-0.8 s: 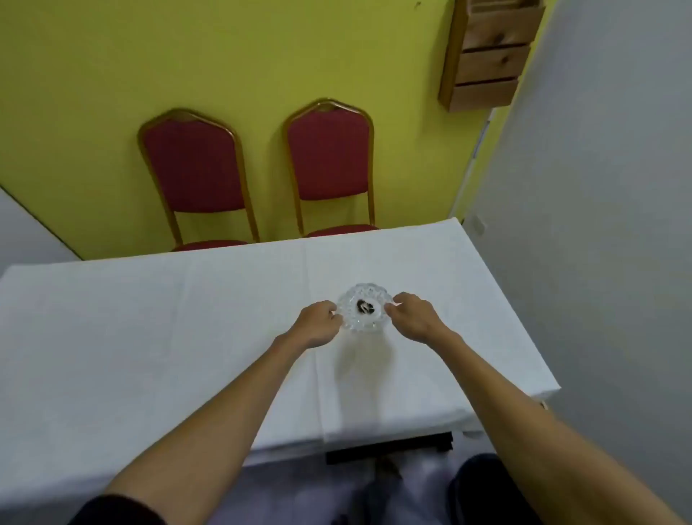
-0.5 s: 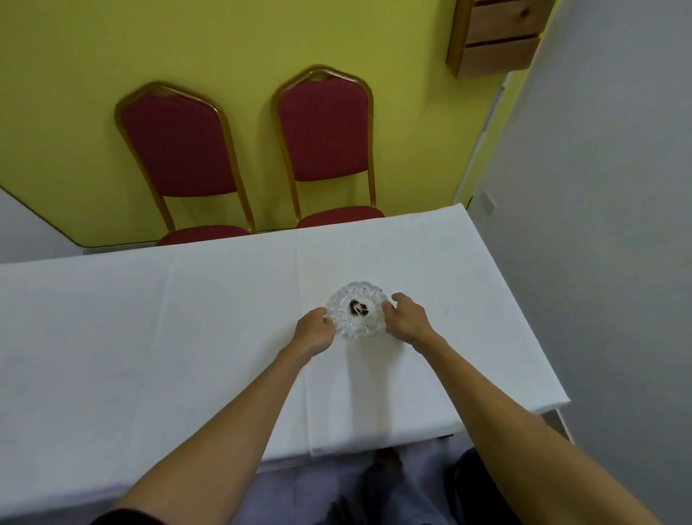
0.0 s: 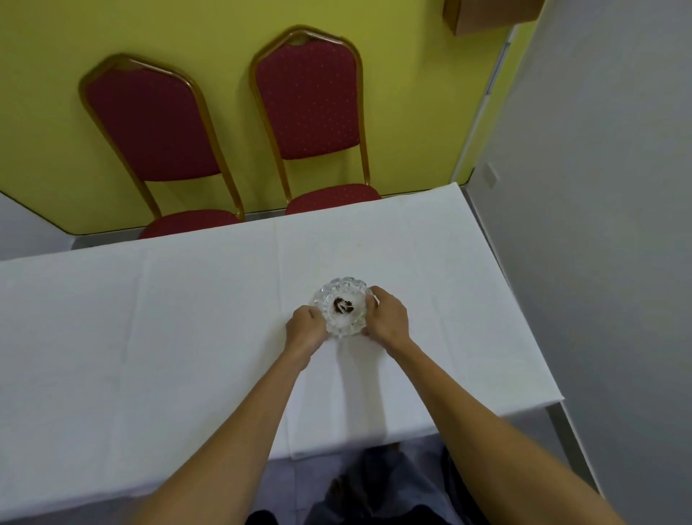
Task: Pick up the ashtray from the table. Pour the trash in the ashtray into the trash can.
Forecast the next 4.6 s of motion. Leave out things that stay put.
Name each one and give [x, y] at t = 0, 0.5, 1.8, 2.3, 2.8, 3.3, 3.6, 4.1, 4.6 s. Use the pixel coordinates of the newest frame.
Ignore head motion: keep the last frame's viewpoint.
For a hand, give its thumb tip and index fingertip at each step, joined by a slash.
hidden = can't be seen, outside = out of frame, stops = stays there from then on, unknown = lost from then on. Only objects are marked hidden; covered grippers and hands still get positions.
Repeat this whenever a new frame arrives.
clear glass ashtray: [343, 306] [373, 353] [517, 521] [498, 477] [492, 473] [492, 475] [485, 469] [476, 467] [478, 465]
small dark and white trash scraps: [343, 306] [373, 353] [516, 522] [496, 476] hidden hidden hidden hidden hidden
left hand: [311, 313]/[318, 325] [339, 345]/[352, 351] [510, 491]/[515, 488] [490, 451]/[497, 457] [484, 449]/[487, 459] [475, 438]/[479, 429] [477, 447]/[479, 427] stops
right hand: [371, 294]/[365, 307] [412, 354]/[405, 337] outside/[537, 522] [516, 494]/[524, 487] [482, 491]/[493, 484] [495, 483]/[502, 478] [498, 480]/[489, 475] [486, 472]/[481, 471] [488, 471]/[479, 468]

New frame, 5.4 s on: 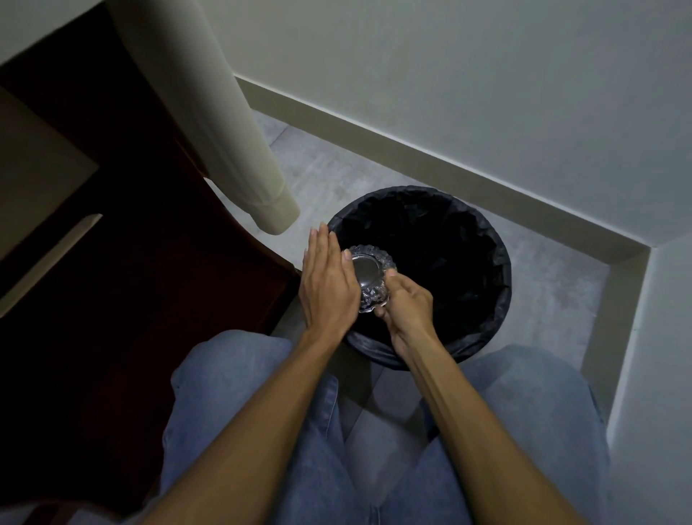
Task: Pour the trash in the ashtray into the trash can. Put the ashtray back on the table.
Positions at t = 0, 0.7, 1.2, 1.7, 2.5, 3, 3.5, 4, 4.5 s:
clear glass ashtray: [368, 278] [380, 260] [389, 269] [460, 199] hidden hidden hidden hidden hidden
left hand: [342, 252]/[327, 230] [365, 235]/[366, 226] [364, 258]/[377, 251] [378, 151]/[408, 124] unknown
right hand: [387, 271]/[374, 275] [383, 269]/[384, 250] [432, 248]/[434, 236] [586, 157]/[534, 147] unknown

